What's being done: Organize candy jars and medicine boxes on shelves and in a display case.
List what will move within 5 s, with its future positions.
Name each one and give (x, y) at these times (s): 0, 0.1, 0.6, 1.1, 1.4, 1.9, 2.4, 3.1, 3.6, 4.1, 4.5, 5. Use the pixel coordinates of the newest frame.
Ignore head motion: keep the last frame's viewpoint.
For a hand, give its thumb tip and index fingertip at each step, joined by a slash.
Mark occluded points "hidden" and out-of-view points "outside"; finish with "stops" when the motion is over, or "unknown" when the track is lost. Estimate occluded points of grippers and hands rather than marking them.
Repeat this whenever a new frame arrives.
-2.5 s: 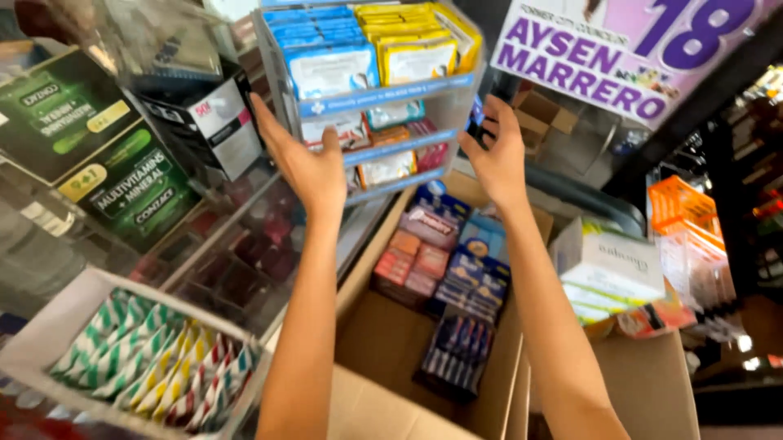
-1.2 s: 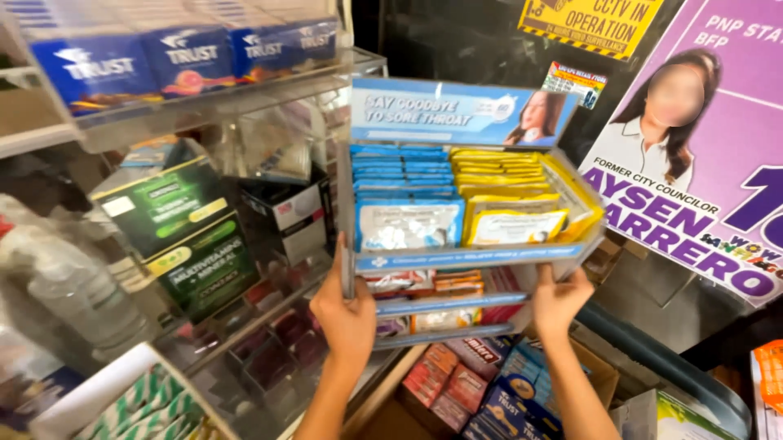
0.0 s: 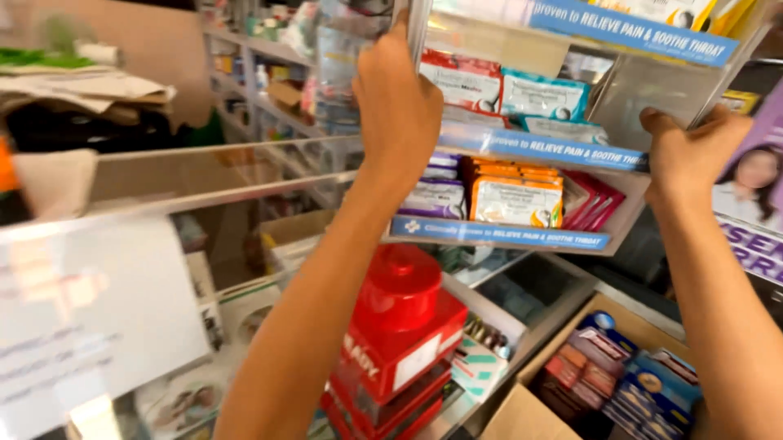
clear three-tier lozenge display rack: (557, 92) (519, 74) (335, 69) (331, 78) (345, 54) (330, 48) (329, 67) (335, 66) stops
left hand: (409, 67)/outside (372, 53)/outside (168, 78)/(168, 27) (193, 80)/(181, 28) (204, 39)/outside (208, 43)/outside (218, 63)/(199, 3) (240, 66)/(225, 12) (247, 67)/(226, 10) (250, 67)/(227, 10) (250, 69)/(232, 14) (254, 76)/(235, 19)
right hand: (646, 119)/(673, 96) (618, 92)/(661, 81) (433, 85)/(434, 80) (414, 99)/(416, 93) (430, 69)/(450, 56) (406, 62)/(423, 56) (398, 75)/(406, 72) (396, 73)/(399, 71) (393, 77)/(398, 73) (394, 79)/(399, 70) (406, 80)/(427, 56) (358, 104)/(348, 90)

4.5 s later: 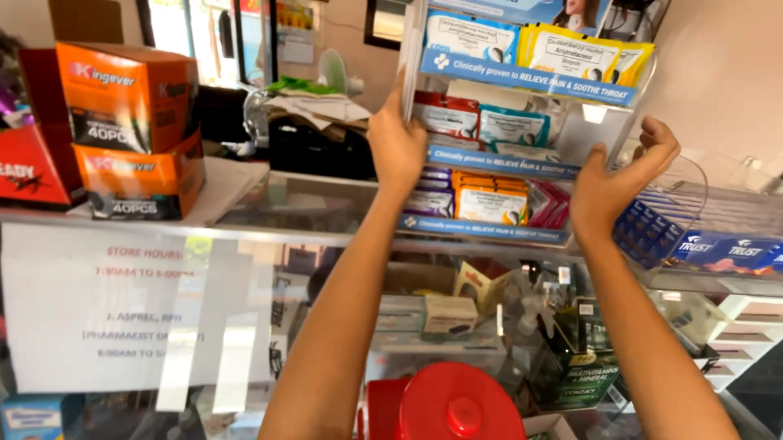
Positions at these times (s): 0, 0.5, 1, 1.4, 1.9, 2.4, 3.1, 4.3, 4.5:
right hand: (602, 149)/(647, 123) (526, 165)/(523, 145) (517, 163)/(517, 122) (507, 156)/(511, 109) (524, 160)/(521, 102) (516, 140)/(520, 139) (470, 141)/(478, 133) (510, 155)/(529, 118) (513, 155)/(530, 119)

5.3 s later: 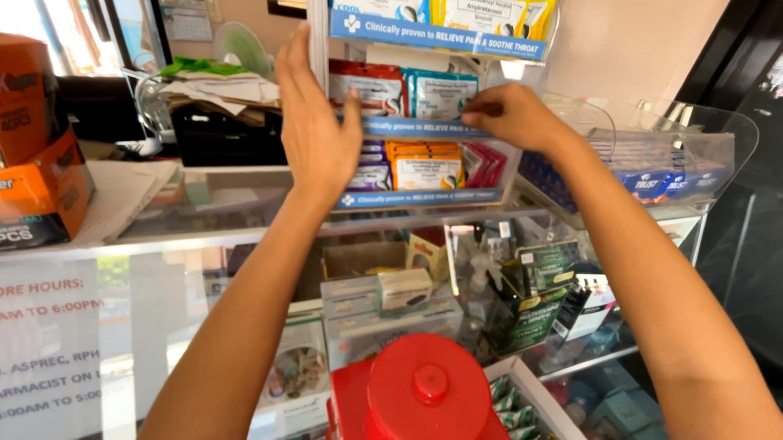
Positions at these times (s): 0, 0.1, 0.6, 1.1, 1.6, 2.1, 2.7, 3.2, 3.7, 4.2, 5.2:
clear three-tier lozenge display rack: (431, 83) (429, 77) (433, 81) (434, 77) (436, 86) (448, 81) (457, 88) (465, 86) (464, 98) (455, 99) (478, 94)
clear tray of blue Trust boxes: (642, 161) (642, 161) (642, 161) (642, 161) (641, 164) (640, 160) (638, 160) (640, 161) (635, 168) (643, 190) (643, 190)
left hand: (352, 94)/(296, 27) (352, 104)/(297, 52) (328, 164)/(309, 81) (333, 171)/(317, 98) (352, 181)/(314, 124) (353, 180)/(333, 128) (372, 181)/(351, 131) (382, 181)/(356, 130) (383, 174)/(363, 124) (400, 168)/(353, 118) (457, 140)/(456, 108)
right hand: (470, 117)/(470, 111) (476, 140)/(474, 118) (501, 143)/(485, 121) (515, 136)/(498, 114) (568, 184)/(572, 153) (583, 200)/(603, 195) (589, 198)/(602, 198) (584, 208)/(603, 201) (588, 209)/(600, 189) (634, 227)/(649, 212) (692, 267)/(700, 258)

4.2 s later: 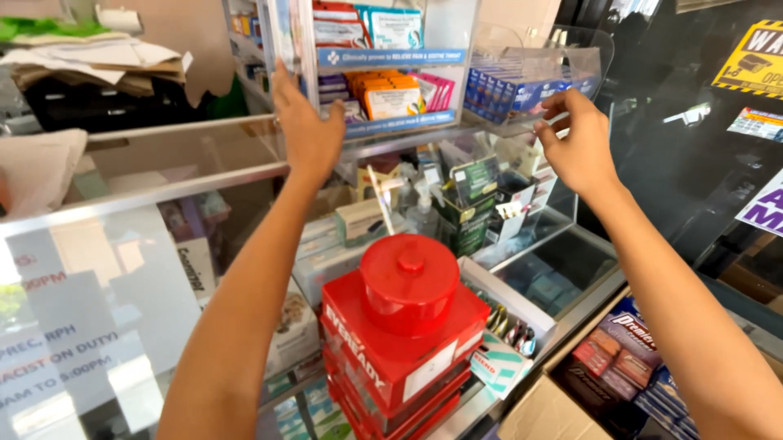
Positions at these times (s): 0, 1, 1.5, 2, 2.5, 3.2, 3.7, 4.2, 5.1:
clear three-tier lozenge display rack: (379, 31) (399, 146) stops
red Eveready battery dispenser: (404, 340) (404, 340) (404, 340) (404, 340) (412, 323) (406, 347) (412, 347) (389, 338) (294, 378)
left hand: (338, 106)/(283, 60) (383, 77)/(377, 45) (375, 78)/(371, 32) (463, 148)/(459, 122) (413, 326)/(382, 228) (429, 333)/(367, 256) (421, 331)/(363, 260) (372, 430)/(318, 388) (209, 416)/(224, 397)
right hand: (536, 126)/(545, 112) (577, 139)/(580, 132) (606, 110)/(609, 97) (548, 154)/(539, 145) (450, 296)/(428, 229) (446, 327)/(449, 295) (439, 382)/(455, 339) (432, 410)/(449, 358) outside

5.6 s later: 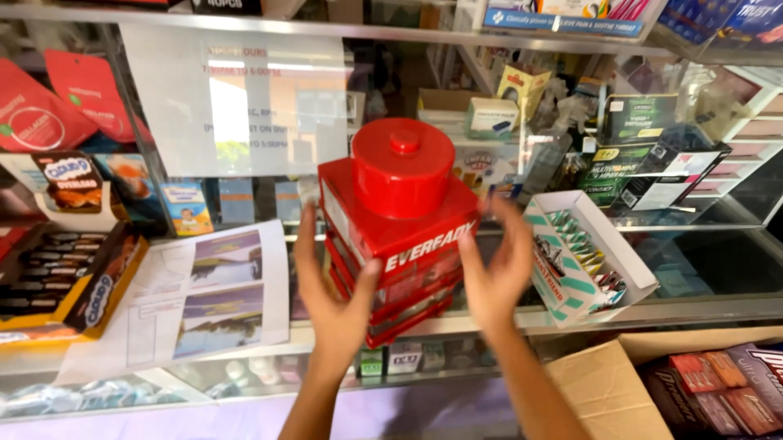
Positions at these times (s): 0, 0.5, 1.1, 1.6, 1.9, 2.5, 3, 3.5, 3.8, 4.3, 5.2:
red Eveready battery dispenser: (398, 235) (404, 239) (421, 235) (411, 234) (435, 233) (455, 215) (448, 223) (448, 223) (447, 211) outside outside
left hand: (373, 259)/(308, 212) (421, 256)/(357, 196) (360, 203)/(362, 164) (381, 254)/(336, 228) (367, 226)/(347, 190) (384, 203)/(375, 171) (378, 249)/(381, 222) (376, 249)/(381, 218) (357, 241)/(368, 210) outside outside
right hand: (464, 232)/(498, 205) (409, 206)/(411, 143) (443, 195)/(464, 144) (492, 198)/(467, 194) (503, 229)/(491, 225) (522, 240)/(514, 220) (504, 250)/(480, 240) (506, 256)/(482, 246) (511, 251)/(486, 242) (533, 2)/outside outside

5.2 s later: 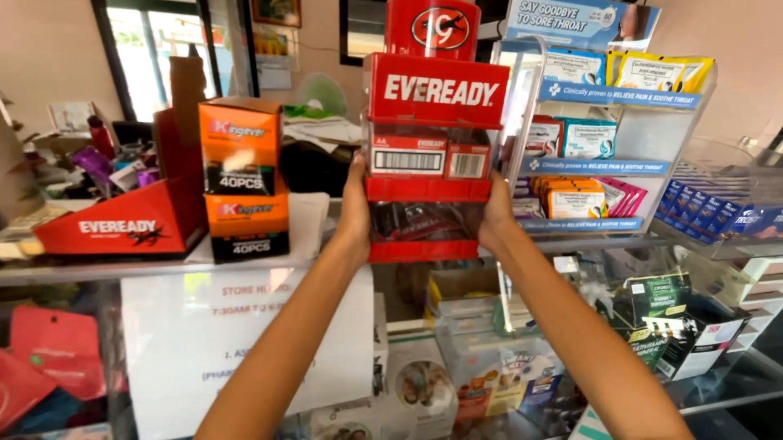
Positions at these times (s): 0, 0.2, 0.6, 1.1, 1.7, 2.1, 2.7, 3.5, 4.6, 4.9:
red Eveready battery dispenser: (431, 134) (425, 132) (427, 127) (432, 136) (422, 161) (419, 220) (419, 220) (419, 220) (419, 220) (439, 141)
open Fisherman's Friend box of sachets: (590, 428) (590, 428) (590, 428) (590, 428) (590, 428) (590, 428) (590, 428) outside (556, 377) (586, 332)
left hand: (358, 156)/(389, 151) (343, 157)/(346, 141) (410, 164)/(365, 138) (414, 163)/(367, 142) (399, 192)/(346, 161) (408, 266)/(395, 234) (445, 272)/(442, 261) outside (452, 272)/(422, 216) (422, 182)/(418, 151)
right hand: (481, 161)/(452, 158) (505, 170)/(470, 163) (461, 194)/(470, 176) (463, 207)/(478, 190) (467, 234)/(478, 208) (486, 264)/(488, 236) (651, 378)/(637, 352) outside (693, 392)/(717, 395) (708, 342)/(737, 350)

